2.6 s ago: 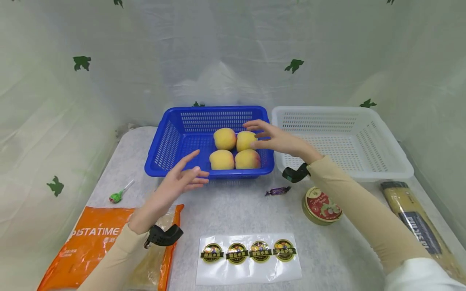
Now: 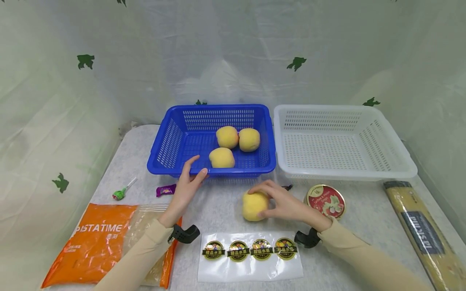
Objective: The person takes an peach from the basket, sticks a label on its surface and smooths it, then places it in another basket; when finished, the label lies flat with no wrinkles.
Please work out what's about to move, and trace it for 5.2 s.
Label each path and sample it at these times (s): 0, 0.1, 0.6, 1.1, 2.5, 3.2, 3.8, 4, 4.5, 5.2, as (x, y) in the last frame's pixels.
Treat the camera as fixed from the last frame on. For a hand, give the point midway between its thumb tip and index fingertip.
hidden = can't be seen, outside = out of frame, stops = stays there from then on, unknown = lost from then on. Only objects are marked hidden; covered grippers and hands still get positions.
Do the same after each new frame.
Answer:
round black and gold label: (285, 249) (285, 249) (285, 249) (285, 249) (257, 202) stops
left hand: (196, 162) (195, 162) (215, 182) (258, 267) (246, 211) (249, 206) (245, 203) (246, 199) (250, 201) (254, 205)
right hand: (247, 205) (247, 205) (263, 204) (274, 239) (250, 196) (256, 205) (257, 202) (257, 199) (254, 192) (256, 194)

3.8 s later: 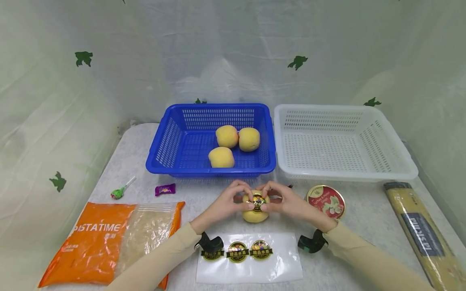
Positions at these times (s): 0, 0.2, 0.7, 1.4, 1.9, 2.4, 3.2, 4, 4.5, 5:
yellow peach: (256, 207) (256, 208) (256, 207) (256, 208) (255, 208) (256, 209) (257, 209) (290, 172) (305, 146) (303, 157)
round black and gold label: (257, 202) (257, 202) (257, 203) (258, 205) (255, 204) (257, 204) (259, 206) (289, 169) (308, 142) (309, 152)
left hand: (245, 203) (245, 199) (250, 202) (254, 205) (249, 201) (246, 198) (250, 201) (287, 172) (306, 144) (305, 153)
right hand: (256, 202) (257, 200) (254, 193) (256, 194) (255, 200) (251, 204) (259, 194) (360, 175) stops

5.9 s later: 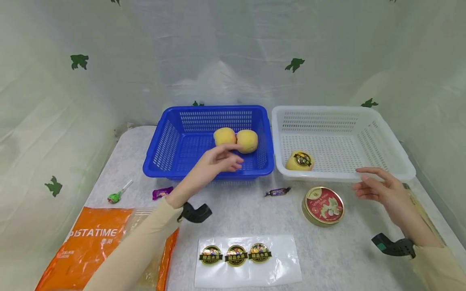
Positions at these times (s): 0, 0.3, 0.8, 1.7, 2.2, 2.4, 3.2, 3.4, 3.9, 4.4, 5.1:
yellow peach: (219, 160) (219, 160) (219, 160) (217, 160) (224, 151) (234, 163) (253, 211) stops
round black and gold label: (259, 253) (259, 253) (259, 253) (259, 253) (259, 253) (259, 253) (259, 253) (259, 253) (259, 253) (259, 253) (262, 239)
left hand: (233, 153) (200, 173) (185, 166) (186, 167) (186, 167) (187, 167) (187, 167) (185, 166) (226, 219) (236, 270) (239, 268)
right hand: (351, 173) (322, 162) (232, 151) (205, 158) (214, 144) (226, 157) (244, 208) (247, 208) (255, 216) (252, 250) (254, 230)

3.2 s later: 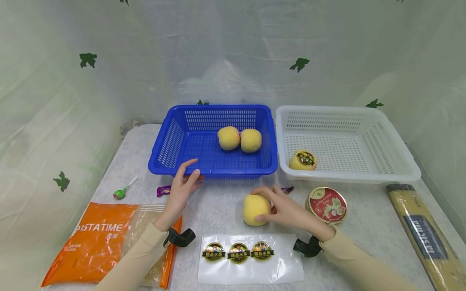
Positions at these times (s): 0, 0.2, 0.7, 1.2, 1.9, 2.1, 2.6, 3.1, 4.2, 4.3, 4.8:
round black and gold label: (262, 251) (262, 251) (262, 251) (262, 251) (264, 237) (264, 217) (256, 207) stops
left hand: (191, 165) (190, 164) (229, 217) (238, 267) (241, 265) (243, 246) (249, 211) (249, 209) (245, 204) (244, 202) (247, 199)
right hand: (247, 206) (250, 206) (258, 215) (255, 249) (257, 228) (258, 207) (251, 197) (252, 205) (257, 203) (258, 202) (256, 196)

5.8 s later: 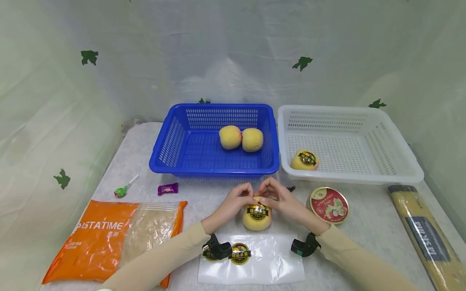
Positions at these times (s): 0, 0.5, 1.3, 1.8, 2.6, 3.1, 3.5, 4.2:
yellow peach: (257, 214) (257, 213) (257, 214) (260, 215) (279, 192) (310, 140) (309, 128) (300, 140)
round black and gold label: (258, 211) (258, 211) (257, 210) (261, 212) (276, 193) (308, 139) (312, 124) hidden
left hand: (247, 200) (250, 211) (245, 207) (250, 202) (275, 192) (305, 139) (309, 125) (299, 133)
right hand: (253, 196) (254, 202) (258, 204) (257, 197) (361, 175) (368, 176) stops

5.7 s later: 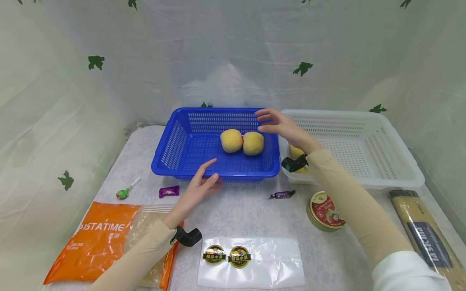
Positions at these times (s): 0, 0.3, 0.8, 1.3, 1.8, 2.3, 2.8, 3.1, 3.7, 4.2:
yellow peach: (253, 143) (253, 143) (247, 144) (239, 136) (250, 139) (259, 196) (256, 212) stops
left hand: (209, 167) (210, 166) (210, 167) (210, 167) (210, 167) (210, 167) (210, 167) (219, 188) (225, 258) (225, 258)
right hand: (251, 122) (237, 129) (234, 142) (229, 133) (242, 136) (250, 194) (246, 211) (250, 211) (239, 255) (238, 255)

